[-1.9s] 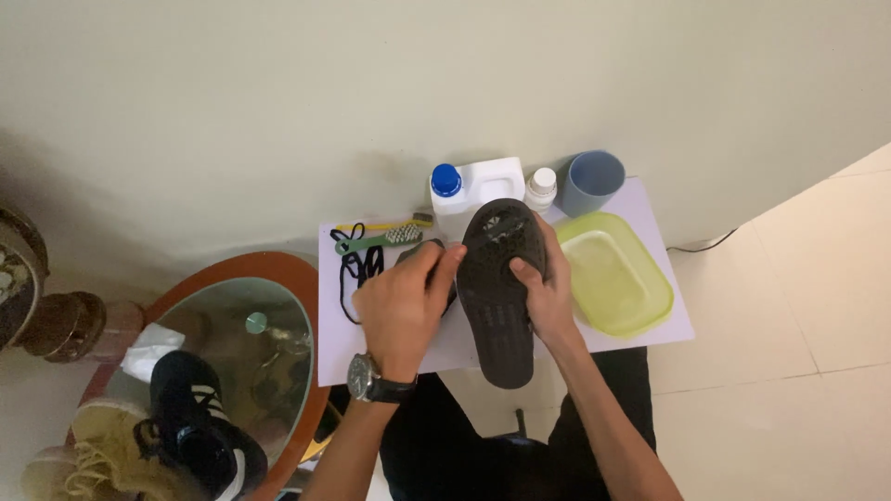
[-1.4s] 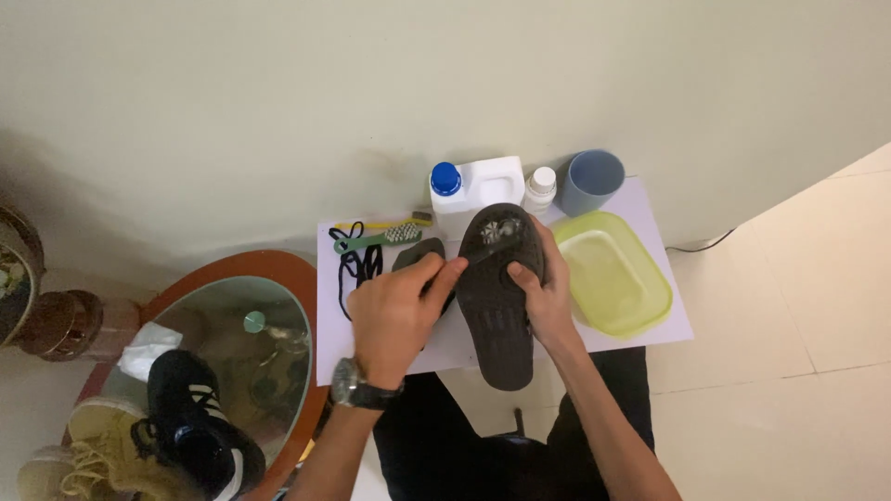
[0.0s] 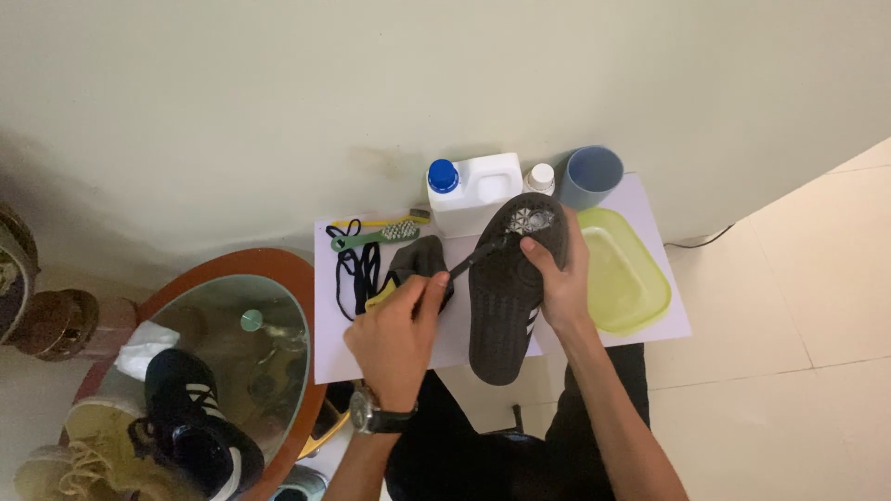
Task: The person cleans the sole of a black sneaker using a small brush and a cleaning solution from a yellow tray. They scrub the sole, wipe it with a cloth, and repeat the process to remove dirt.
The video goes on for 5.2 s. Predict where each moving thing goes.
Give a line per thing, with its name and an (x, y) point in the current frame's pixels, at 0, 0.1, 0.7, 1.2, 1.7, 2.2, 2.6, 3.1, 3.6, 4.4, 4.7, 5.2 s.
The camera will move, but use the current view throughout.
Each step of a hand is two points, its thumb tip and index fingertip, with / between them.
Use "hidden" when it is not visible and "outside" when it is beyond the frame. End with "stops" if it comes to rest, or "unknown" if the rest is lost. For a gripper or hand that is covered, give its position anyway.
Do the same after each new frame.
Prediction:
black sneaker with white stripes: (507, 287) (503, 288) (503, 291) (500, 292) (499, 294) (496, 297) (494, 296) (493, 298) (494, 311) (486, 318) stops
small black brush: (452, 273) (450, 269) (444, 272) (452, 271) (438, 272) (447, 276) (439, 283) (442, 277) (404, 267) (400, 241) (395, 235) (459, 275)
left hand: (444, 276)/(430, 310) (442, 268)/(428, 305) (441, 268)/(413, 310) (445, 270)/(424, 314) (434, 274)/(407, 304) (442, 277)/(416, 314) (432, 277)/(405, 317) (437, 277)/(409, 316) (395, 256)/(398, 280) (430, 231)/(424, 245) (411, 223)/(407, 241) (466, 264)/(463, 275)
right hand: (525, 235)/(537, 203) (516, 238)/(530, 203) (520, 238)/(529, 210) (511, 238)/(517, 209) (507, 239)/(514, 209) (502, 243)/(507, 208) (499, 247)/(505, 211) (500, 243)/(503, 209) (477, 267)/(484, 222) (467, 286)/(471, 226) (468, 289)/(475, 229) (472, 284)/(477, 221)

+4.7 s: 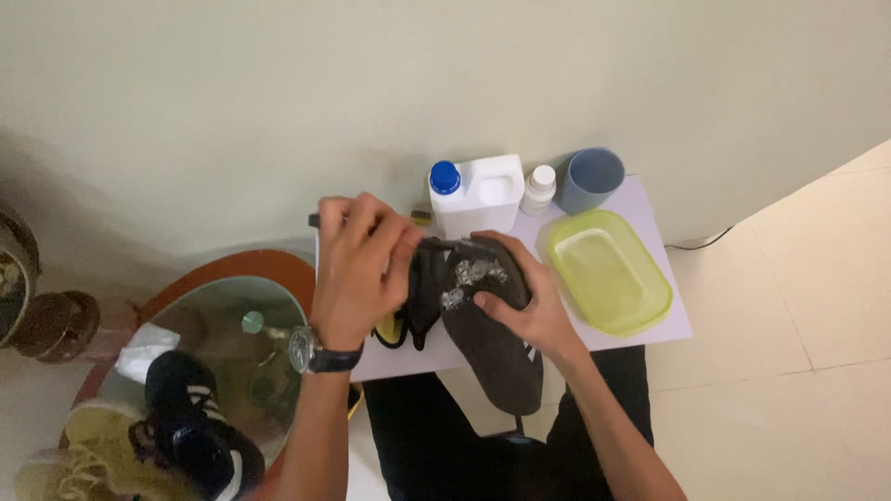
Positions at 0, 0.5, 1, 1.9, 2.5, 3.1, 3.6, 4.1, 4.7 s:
small black brush: (400, 238) (464, 279) (416, 245) (426, 249) (435, 254) (437, 262) (464, 285) (439, 260) (461, 276)
left hand: (416, 227)/(411, 244) (471, 268)/(467, 279) (436, 238)/(431, 249) (433, 237)/(425, 258) (444, 256)/(439, 268) (453, 257)/(444, 269) (477, 277)/(462, 292) (448, 247)/(437, 264) (458, 268)/(459, 282)
right hand: (472, 292)/(479, 232) (476, 287)/(481, 225) (478, 286)/(487, 225) (482, 276)/(492, 219) (487, 274)/(500, 218) (485, 275)/(499, 217) (486, 279)/(501, 219) (481, 278)/(498, 218) (502, 276)/(520, 219)

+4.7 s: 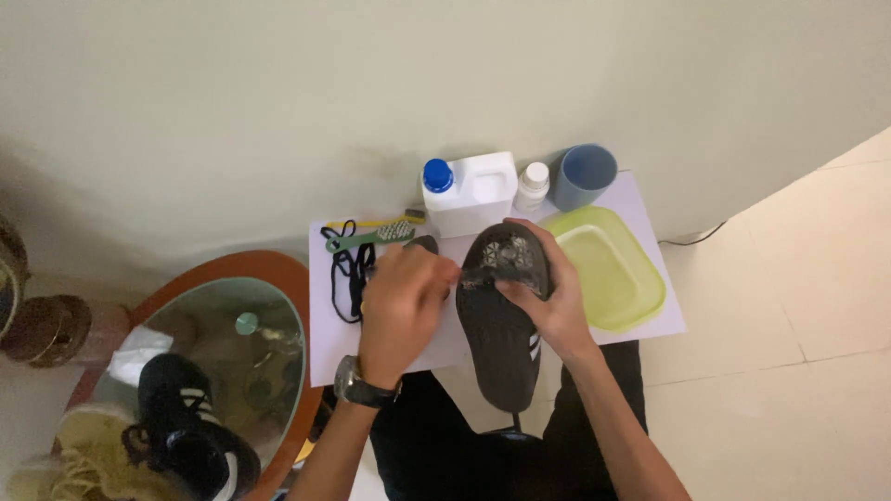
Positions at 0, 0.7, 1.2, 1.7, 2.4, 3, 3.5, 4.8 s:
black sneaker with white stripes: (501, 317) (641, 372) (644, 372) (624, 368) (503, 336) (484, 315) stops
small black brush: (455, 276) (573, 254) (570, 248) (554, 250) (478, 268) (445, 273) (408, 250) (419, 256)
left hand: (452, 267)/(454, 282) (571, 253)/(570, 254) (564, 245)/(566, 246) (543, 245)/(548, 246) (502, 270)/(486, 263) (475, 273)/(455, 271) (432, 241)/(418, 243) (440, 256)/(429, 268)
right hand: (496, 274)/(514, 217) (690, 303)/(697, 290) (694, 305)/(697, 285) (666, 301)/(674, 276) (498, 291)/(514, 234) (461, 293)/(476, 221) (452, 297)/(474, 220) (464, 294)/(488, 210)

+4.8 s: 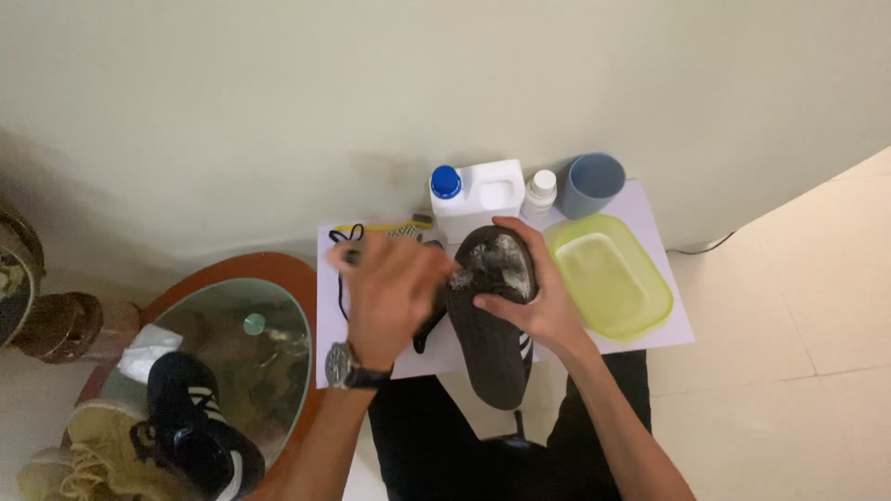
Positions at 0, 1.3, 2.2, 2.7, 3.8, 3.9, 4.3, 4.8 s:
small black brush: (432, 260) (448, 259) (475, 279) (453, 264) (478, 281) (446, 256) (476, 288) (472, 257)
left hand: (452, 261)/(441, 272) (462, 251)/(448, 269) (497, 275)/(474, 286) (475, 257)/(460, 265) (498, 272)/(479, 280) (465, 245)/(450, 253) (491, 274)/(468, 295) (507, 241)/(478, 253)
right hand: (475, 299)/(500, 216) (486, 293)/(519, 216) (485, 296)/(514, 219) (478, 301)/(506, 223) (481, 301)/(511, 222) (480, 298)/(508, 219) (476, 306)/(504, 225) (475, 309)/(501, 232)

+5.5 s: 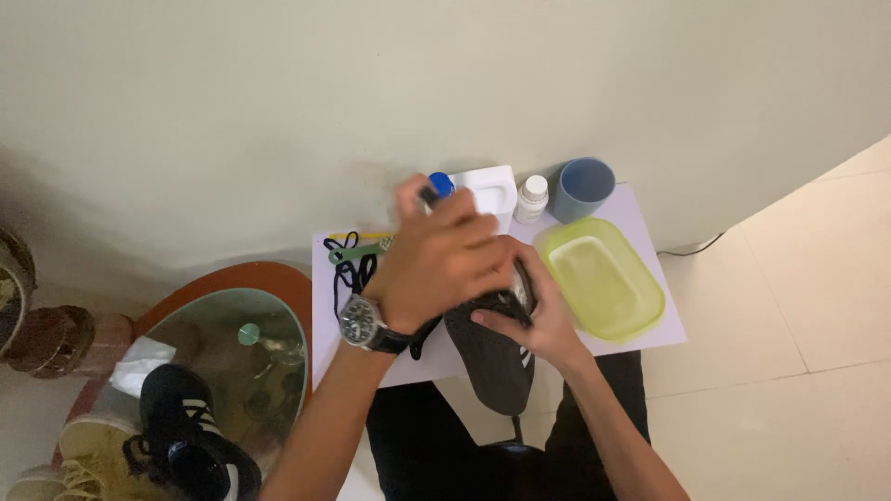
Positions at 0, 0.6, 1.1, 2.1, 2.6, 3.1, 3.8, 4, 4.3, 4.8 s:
small black brush: (480, 262) (449, 225) (485, 253) (462, 228) (486, 256) (445, 225) (442, 247) (459, 269) (444, 265) (443, 276)
left hand: (517, 254)/(487, 257) (479, 191)/(445, 225) (525, 248)/(495, 250) (503, 207)/(459, 221) (525, 245)/(493, 249) (477, 196)/(446, 223) (475, 222)/(448, 235) (488, 247)/(460, 260) (464, 227)/(438, 259) (470, 256)/(453, 275)
right hand: (472, 309)/(490, 245) (472, 316)/(493, 248) (473, 311)/(490, 254) (474, 317)/(499, 244) (477, 312)/(501, 244) (471, 317)/(496, 244) (478, 322)/(503, 244) (481, 319)/(508, 239) stops

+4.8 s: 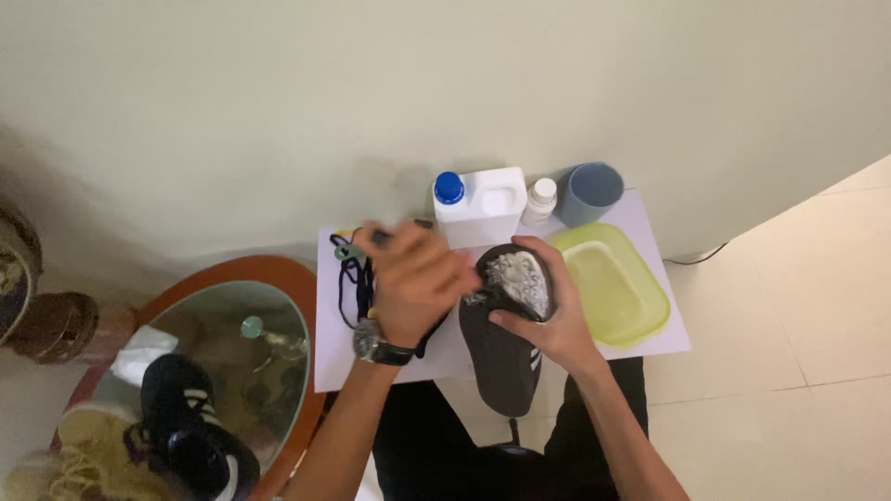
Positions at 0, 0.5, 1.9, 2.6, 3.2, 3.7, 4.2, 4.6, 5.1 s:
black sneaker with white stripes: (505, 328) (502, 332) (503, 326) (498, 325) (504, 322) (505, 321) (511, 316) (598, 347) (636, 358)
small black brush: (452, 274) (416, 248) (414, 266) (430, 266) (430, 273) (446, 291) (431, 261) (549, 268) (589, 276)
left hand: (481, 256)/(463, 274) (414, 206)/(410, 254) (398, 231)/(400, 289) (422, 233)/(418, 284) (418, 239)/(415, 293) (447, 257)/(437, 302) (401, 241)/(412, 286) (541, 263)/(543, 260) (587, 270)/(583, 272)
right hand: (488, 315)/(521, 238) (488, 321)/(519, 241) (487, 316)/(520, 236) (482, 315)/(514, 233) (494, 307)/(529, 229) (501, 307)/(539, 225) (503, 298)/(545, 220) (618, 301)/(674, 258) (665, 306)/(717, 274)

